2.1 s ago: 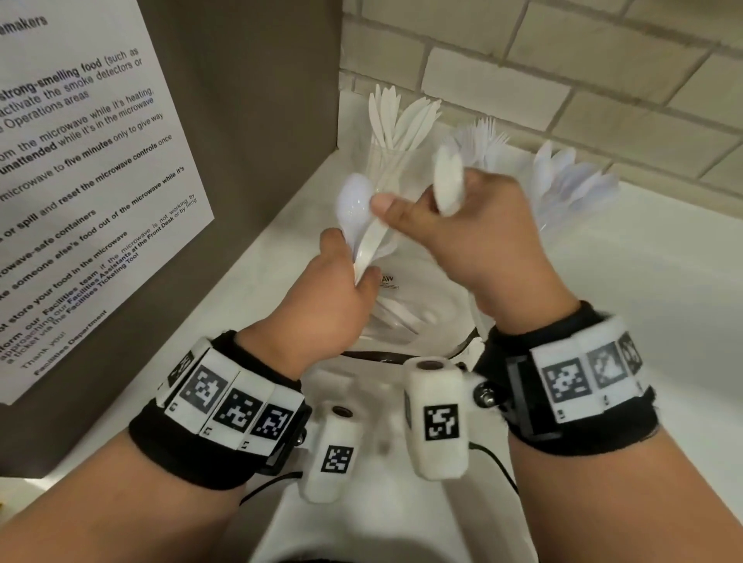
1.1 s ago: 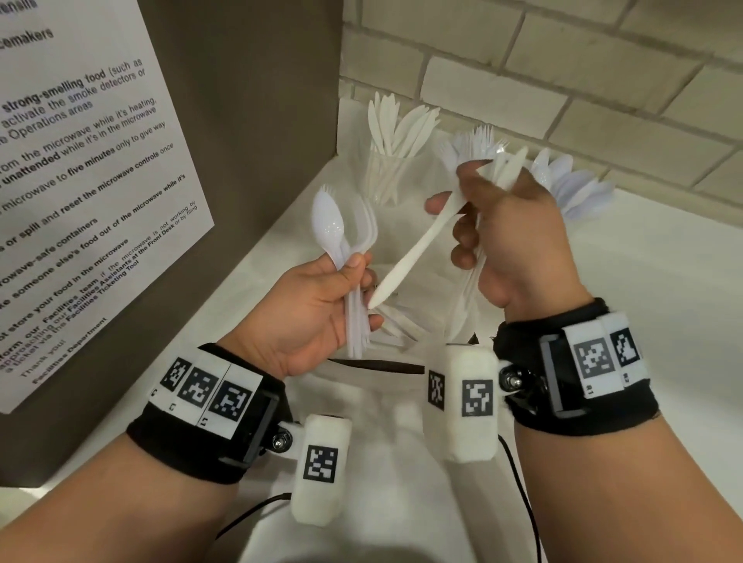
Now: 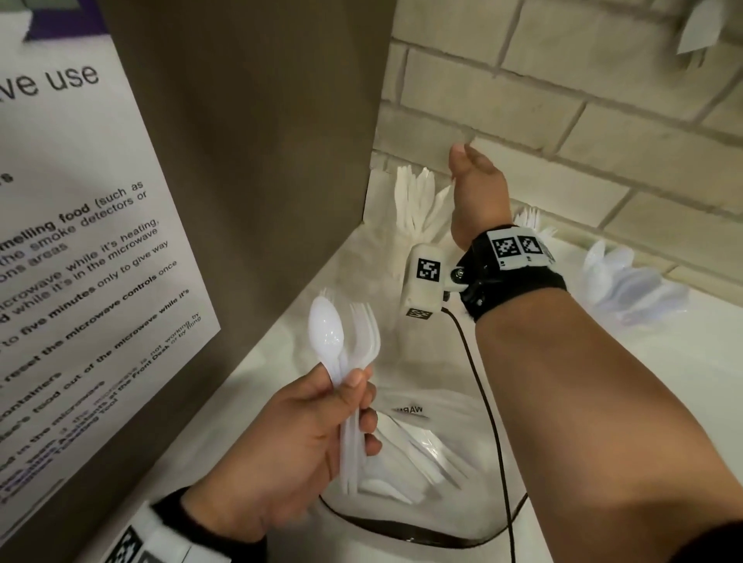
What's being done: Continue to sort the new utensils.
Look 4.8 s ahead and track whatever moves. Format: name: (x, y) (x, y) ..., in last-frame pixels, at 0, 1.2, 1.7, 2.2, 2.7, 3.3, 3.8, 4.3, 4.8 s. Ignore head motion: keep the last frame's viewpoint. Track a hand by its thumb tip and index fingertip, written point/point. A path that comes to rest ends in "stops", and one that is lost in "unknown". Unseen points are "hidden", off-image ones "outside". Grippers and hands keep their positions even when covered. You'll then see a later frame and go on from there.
bunch of white plastic forks: (358, 383) (460, 434) (497, 439) (489, 409) (647, 194) hidden hidden hidden hidden
bunch of white plastic spoons: (341, 381) (408, 435) (416, 439) (382, 420) (415, 422) (412, 416) (431, 420) (498, 409) (693, 275)
left hand: (366, 380)/(381, 381) (428, 418)/(463, 429) (442, 420)/(473, 434) (399, 388)/(426, 416) (413, 397)/(455, 413) (410, 394)/(451, 411) (436, 401)/(470, 410) (445, 402)/(455, 386) (428, 434)/(430, 411)
right hand: (458, 144)/(460, 147) (504, 344)/(476, 349) (452, 364)/(450, 385) (480, 341)/(470, 332) (636, 175)/(668, 127) (540, 206)/(561, 182) (535, 202)/(520, 198) (539, 349)/(518, 348) outside

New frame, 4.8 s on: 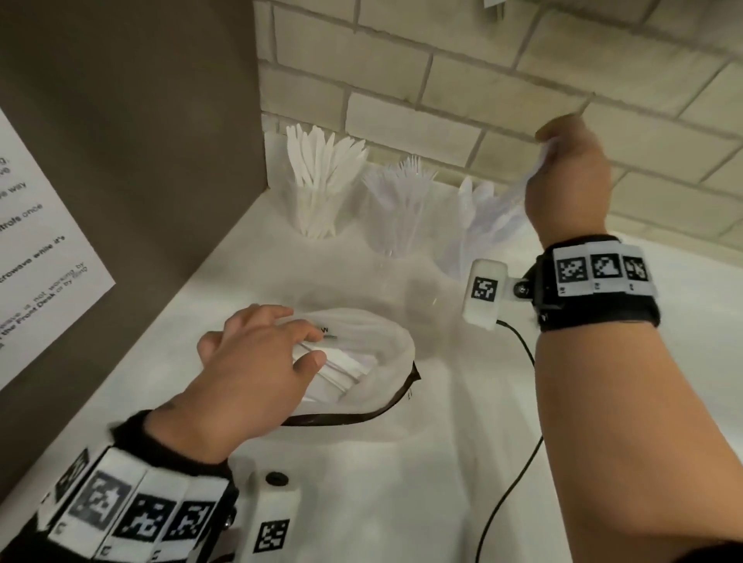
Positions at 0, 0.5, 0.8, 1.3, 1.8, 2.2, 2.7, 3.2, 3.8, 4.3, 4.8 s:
translucent plastic bag with black zip edge: (348, 369) (348, 369) (348, 369) (314, 369) (312, 355) (308, 355) (283, 357) (300, 359) (305, 413) stops
bunch of white plastic knives: hidden hidden hidden hidden (311, 356) (304, 347) (318, 337) (394, 275) (351, 269) (276, 297) (242, 303)
bunch of white plastic spoons: hidden hidden hidden hidden hidden (298, 361) (319, 346) (405, 269) (369, 256) (272, 304) (233, 315)
left hand: (325, 341)/(329, 326) (308, 335)/(323, 321) (284, 353)/(320, 320) (288, 417)/(293, 328) (274, 391)/(290, 304) (250, 358)/(268, 305) (217, 315)/(264, 290) (230, 346)/(256, 319) (287, 295)/(333, 310) (325, 317)/(273, 213) (212, 238)/(146, 191)
right hand: (563, 164)/(545, 136) (493, 216)/(494, 169) (364, 295)/(342, 291) (311, 412)/(341, 328) (311, 401)/(329, 358) (318, 383)/(324, 374) (305, 369)/(310, 353) (371, 232)/(370, 242) (311, 234)/(316, 226) (252, 352)/(251, 332) (234, 368)/(269, 374)

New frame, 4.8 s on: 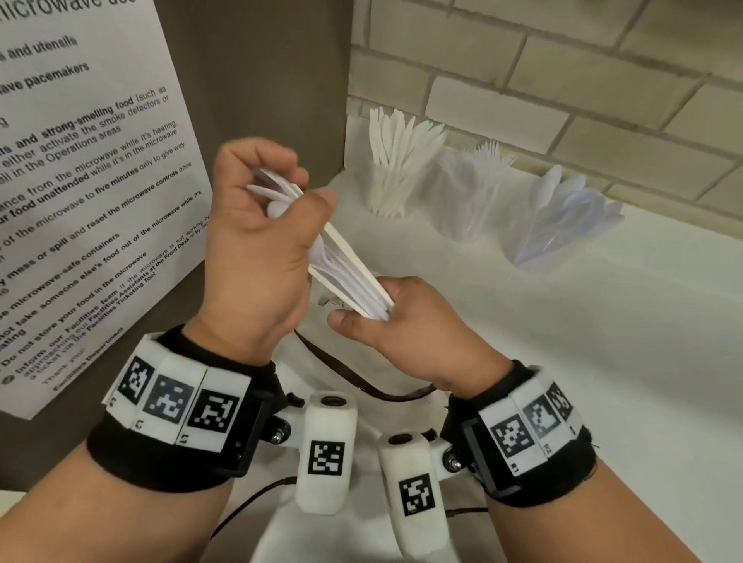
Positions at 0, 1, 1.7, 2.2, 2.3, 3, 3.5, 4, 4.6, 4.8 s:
bunch of white plastic knives: (342, 255) (404, 286) (396, 278) (434, 235) (420, 242) (423, 225) (431, 193) (444, 186) (522, 109) (492, 80)
bunch of white plastic spoons: (334, 265) (369, 297) (349, 285) (348, 276) (352, 277) (356, 276) (367, 278) (368, 289) (353, 278) (352, 272)
left hand: (329, 194)/(286, 149) (423, 292)/(421, 298) (396, 274)/(420, 267) (395, 269)/(391, 281) (395, 279)/(402, 264) (385, 271)/(399, 276) (397, 274)/(400, 281) (397, 279)/(412, 285) (377, 262)/(395, 276) (373, 257)/(390, 270)
right hand: (327, 314)/(354, 324) (477, 126)/(405, 157) (391, 219)/(373, 231) (381, 204)/(398, 215) (353, 241)/(372, 244) (372, 199)/(387, 202) (392, 178)/(400, 186) (405, 157)/(409, 160) (532, 41)/(519, 44) (500, 34)/(489, 28)

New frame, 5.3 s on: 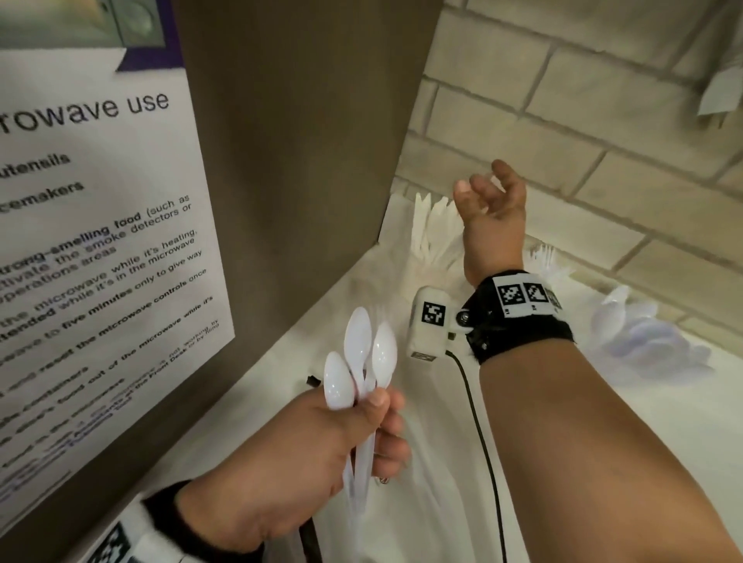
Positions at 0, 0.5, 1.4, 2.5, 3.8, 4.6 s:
bunch of white plastic spoons: (359, 400) (371, 419) (419, 470) (422, 443) (475, 437) (713, 331)
left hand: (390, 391)/(405, 414) (411, 404)/(428, 412) (457, 451)/(480, 460) (443, 433)/(471, 454) (497, 448)/(493, 449) outside/(527, 509)
right hand: (460, 184)/(487, 166) (489, 188)/(479, 178) (628, 295)/(615, 303) (517, 317)/(498, 330) (458, 385)/(466, 341) outside

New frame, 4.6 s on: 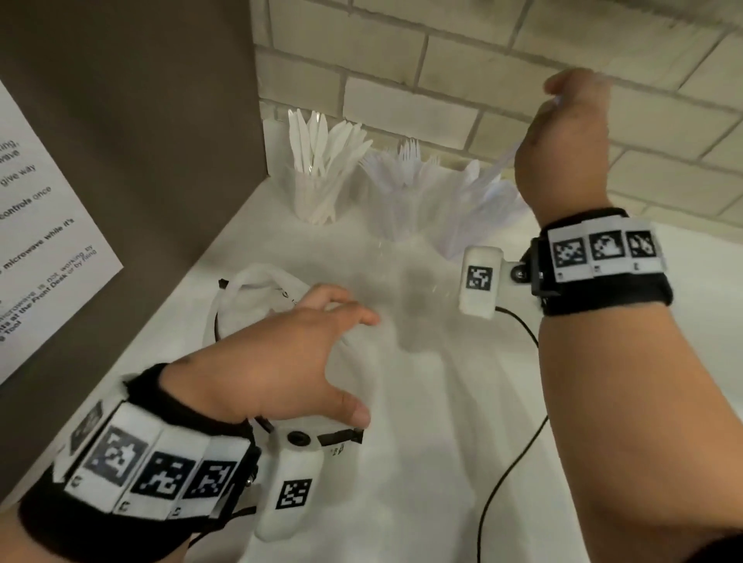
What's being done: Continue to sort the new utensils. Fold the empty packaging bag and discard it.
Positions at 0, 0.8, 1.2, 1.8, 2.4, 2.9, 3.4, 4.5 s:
translucent plastic bag with black zip edge: (308, 348) (288, 309) (342, 285) (360, 305) (399, 285) (379, 394) (362, 461) (367, 399)
left hand: (377, 428)/(394, 319) (344, 371)/(371, 317) (322, 242)/(321, 207) (161, 235)/(161, 200) (279, 311)/(285, 265) (224, 357)/(219, 306) (203, 524)/(247, 499) (339, 411)/(374, 382)
right hand: (565, 118)/(552, 90) (442, 204)/(452, 173) (341, 355)/(356, 250) (503, 275)/(498, 275) (581, 280)/(552, 277) (498, 363)/(496, 362) (481, 426)/(495, 317) (352, 447)/(408, 328)

